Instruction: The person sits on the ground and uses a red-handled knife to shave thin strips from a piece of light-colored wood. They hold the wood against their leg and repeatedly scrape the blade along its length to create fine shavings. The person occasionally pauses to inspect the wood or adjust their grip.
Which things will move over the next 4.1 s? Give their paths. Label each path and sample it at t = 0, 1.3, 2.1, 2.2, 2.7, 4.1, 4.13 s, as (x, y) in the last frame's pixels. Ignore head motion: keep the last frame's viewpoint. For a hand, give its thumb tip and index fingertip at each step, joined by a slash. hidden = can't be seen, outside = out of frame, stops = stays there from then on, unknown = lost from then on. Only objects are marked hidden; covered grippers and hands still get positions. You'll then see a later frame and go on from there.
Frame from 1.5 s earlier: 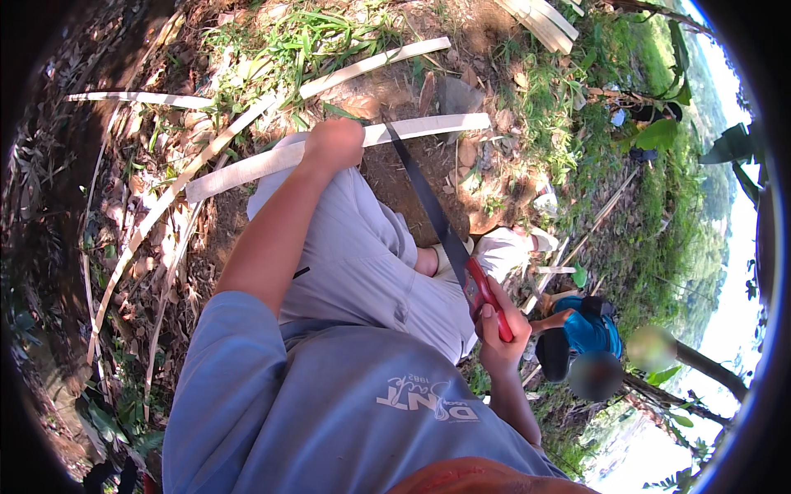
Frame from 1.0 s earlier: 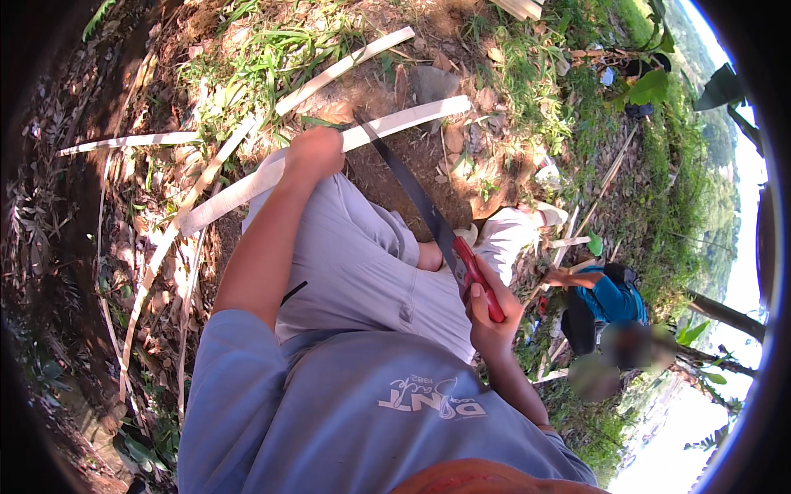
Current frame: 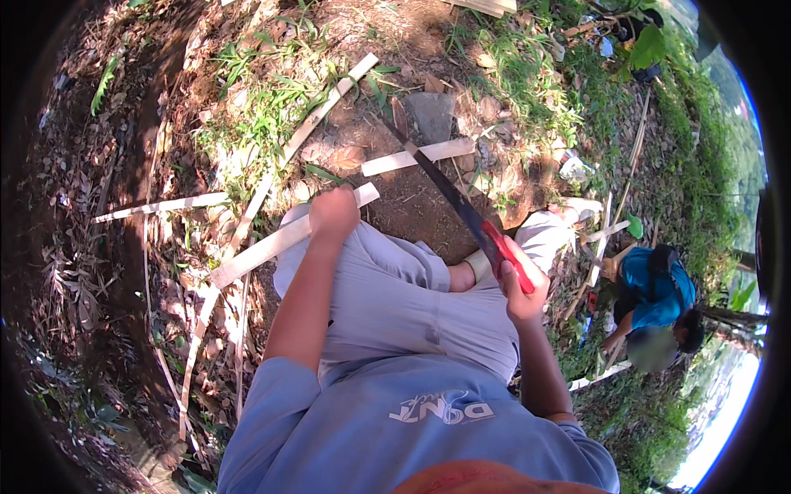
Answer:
red-handled hand saw: (471, 219) (406, 214) stops
small bamboo offcut: (418, 156) (418, 156) (418, 156) (418, 156) (423, 205) (555, 222) (566, 233)
left hand: (346, 205)/(344, 204) (364, 202)/(358, 194) (351, 206)/(343, 193) (347, 206)/(338, 194) stops
right hand: (503, 264)/(507, 241) (466, 208)/(474, 199) (450, 171)/(455, 155) (439, 166)/(443, 148) (431, 174)/(437, 142) (554, 258)/(560, 253) (555, 270)/(560, 266)

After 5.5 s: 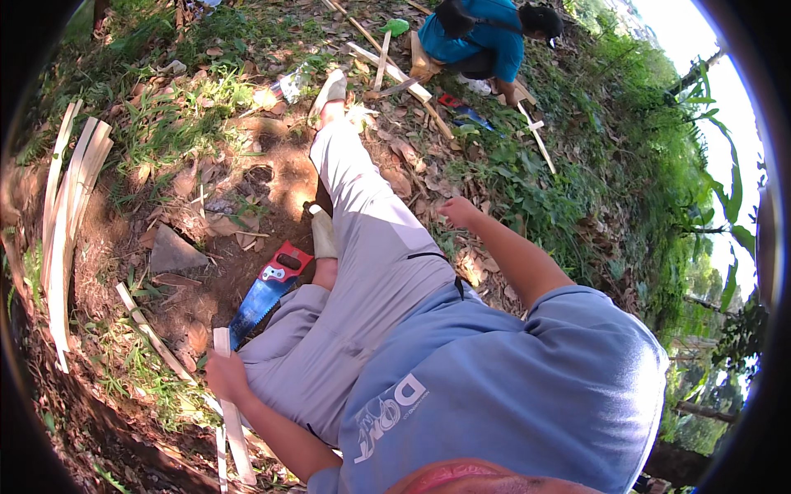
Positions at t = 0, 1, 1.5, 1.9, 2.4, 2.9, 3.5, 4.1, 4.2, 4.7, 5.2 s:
red-handled hand saw: (265, 295) (263, 299) (242, 316) (233, 341) (249, 357) (95, 319) (118, 197) (153, 181) (155, 185) (159, 173) (159, 171)
short pale bamboo slat: (231, 408) (243, 405) (241, 388) (239, 384) (233, 380) (235, 386) (234, 395) (194, 375) (163, 349) (132, 312) (110, 325)
left hand: (226, 354)/(216, 359) (234, 351)/(229, 350) (230, 341)/(227, 338) (224, 341)/(218, 337) (232, 337)/(227, 333) (233, 344)/(229, 339) (233, 345)/(222, 344) (191, 335)/(178, 336) (165, 331)/(154, 336) (136, 305)/(129, 311) (99, 306)/(96, 318)
right hand: (437, 215)/(438, 213) (299, 249)/(302, 238) (260, 253)/(251, 253) (239, 274)/(230, 270) (283, 196)/(266, 186) (138, 76)/(130, 61) (147, 127)/(143, 116) (170, 156)/(169, 151) (174, 159)/(173, 154) (176, 149)/(180, 143) (172, 144)/(177, 142)

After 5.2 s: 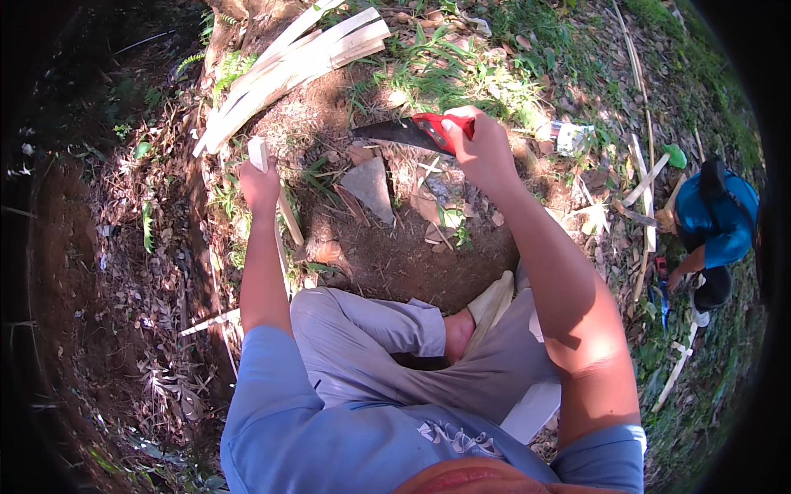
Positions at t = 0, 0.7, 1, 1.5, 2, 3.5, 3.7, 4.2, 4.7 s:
red-handled hand saw: (413, 131) (406, 138) (400, 142) (404, 142) (400, 140) (406, 139) (408, 140) (405, 141) (389, 195)
short pale bamboo slat: (265, 183) (261, 194) (254, 185) (271, 187) (285, 167) (303, 168) (314, 156) (327, 155) (276, 217)
short yellowish bamboo slat: (288, 215) (284, 172) (264, 168) (274, 165) (299, 157) (314, 160) (323, 150) (337, 150) (301, 203)
left hand: (268, 162)/(257, 166) (223, 161)/(214, 161) (217, 147)/(208, 143) (241, 141)/(232, 138) (268, 135)/(266, 132) (298, 137)/(283, 129) (324, 130)/(312, 122) (339, 135)/(333, 130) (264, 182)/(259, 176)
right hand: (443, 124)/(448, 123) (442, 127)/(449, 124) (420, 142)/(425, 128) (416, 150)/(417, 137) (420, 147)/(421, 136) (419, 145)/(420, 134) (419, 147)/(420, 137) (416, 151)/(418, 139) (386, 242)/(375, 191)

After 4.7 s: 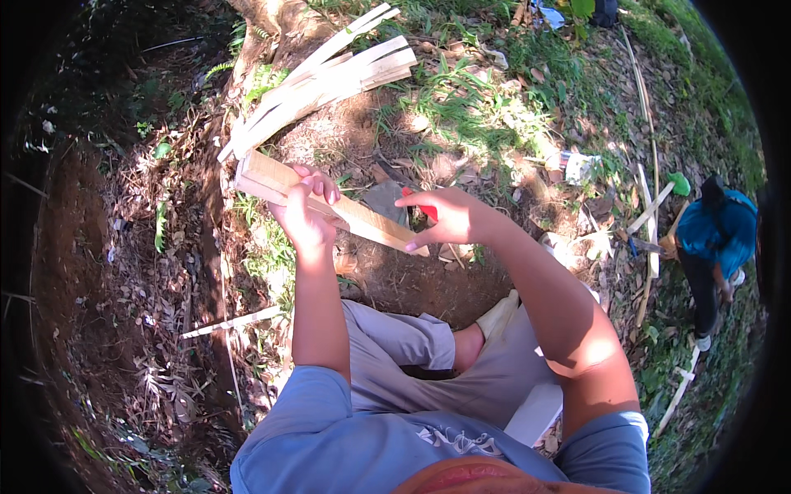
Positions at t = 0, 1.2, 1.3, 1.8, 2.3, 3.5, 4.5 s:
red-handled hand saw: (417, 206) (403, 206) (412, 204) (434, 188) (444, 186) (436, 187) (424, 189)
short pale bamboo slat: (315, 212) (368, 248) (367, 257) (300, 180) (352, 229) (318, 177) (352, 218)
short yellowish bamboo slat: (336, 205) (373, 238) (372, 245) (306, 161) (356, 204) (307, 74) (307, 74)
left hand: (308, 179)/(304, 174) (342, 224)/(361, 217) (341, 234)/(356, 226) (274, 161)/(285, 157) (347, 205)/(348, 209) (311, 165)/(320, 164) (305, 294)/(294, 296)
right hand: (411, 248)/(403, 202) (397, 253)/(414, 241) (409, 237)/(420, 229) (430, 209)/(458, 212) (455, 206)/(457, 208) (451, 213)/(449, 211) (446, 202)/(439, 189)

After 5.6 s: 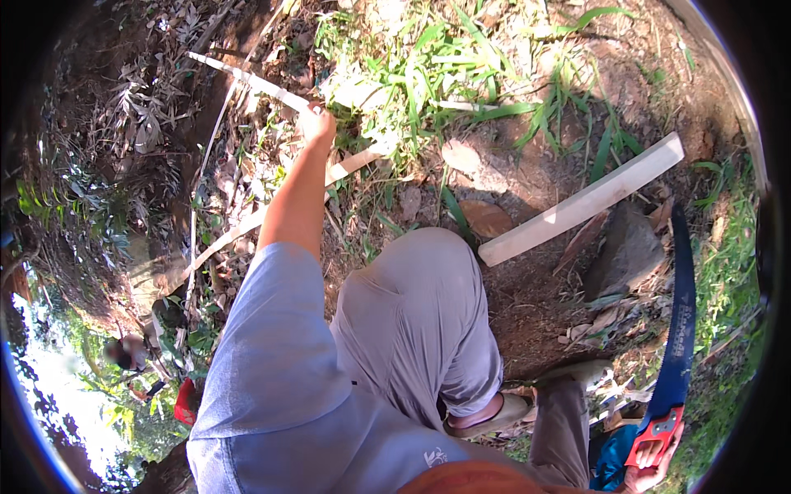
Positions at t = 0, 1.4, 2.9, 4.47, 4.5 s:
red-handled hand saw: (676, 352) (675, 373) (661, 403) (684, 441) (683, 442)
long tapered bamboo strip: (253, 82) (286, 91) (291, 100) (527, 246) (525, 244)
left hand: (322, 117)/(315, 110) (402, 111)/(407, 104) (404, 131)/(405, 102) (636, 264)/(664, 250) (635, 263)/(663, 247)
right hand: (681, 439)/(688, 415) (685, 428)/(688, 401) (667, 441)/(675, 414) (677, 455)/(686, 443) (676, 457)/(685, 445)

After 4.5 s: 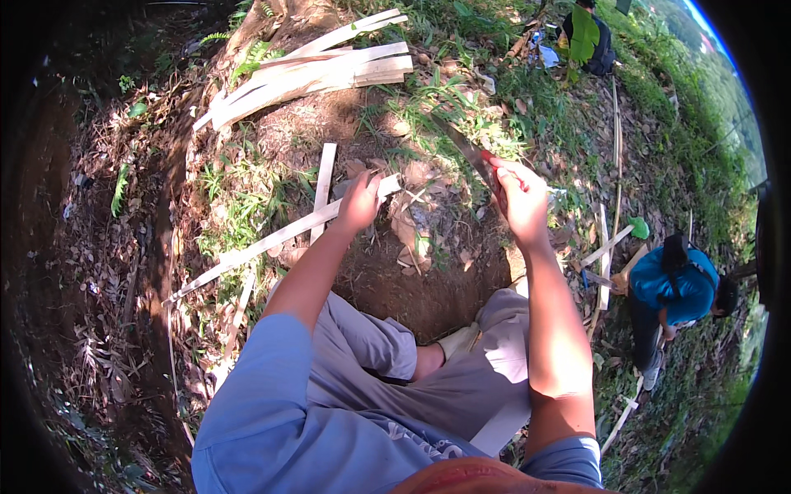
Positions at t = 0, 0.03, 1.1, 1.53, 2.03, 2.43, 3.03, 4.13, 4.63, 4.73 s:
red-handled hand saw: (480, 163) (479, 165) (480, 180) (491, 183) (499, 273) (452, 254) (432, 257) (444, 273) (484, 272) (485, 268)
long tapered bamboo strip: (284, 233) (284, 234) (308, 230) (285, 247) (303, 284) (287, 288) (284, 291) (283, 293) (297, 284) (296, 280)
left hand: (380, 198)/(379, 175) (379, 198)/(377, 175) (406, 202)/(392, 192) (393, 224)/(376, 213) (422, 269)/(406, 257) (410, 249)/(396, 241) (407, 256)/(397, 243) (438, 287)/(429, 277) (470, 269)/(463, 260) (469, 265)/(461, 256)
right hand: (501, 168)/(491, 160) (501, 169)/(491, 162) (504, 190)/(499, 182) (507, 201)/(505, 194) (505, 316)/(528, 284) (466, 316)/(483, 286) (446, 310)/(457, 283) (471, 361)/(489, 329) (500, 382)/(527, 346) (497, 382)/(525, 348)

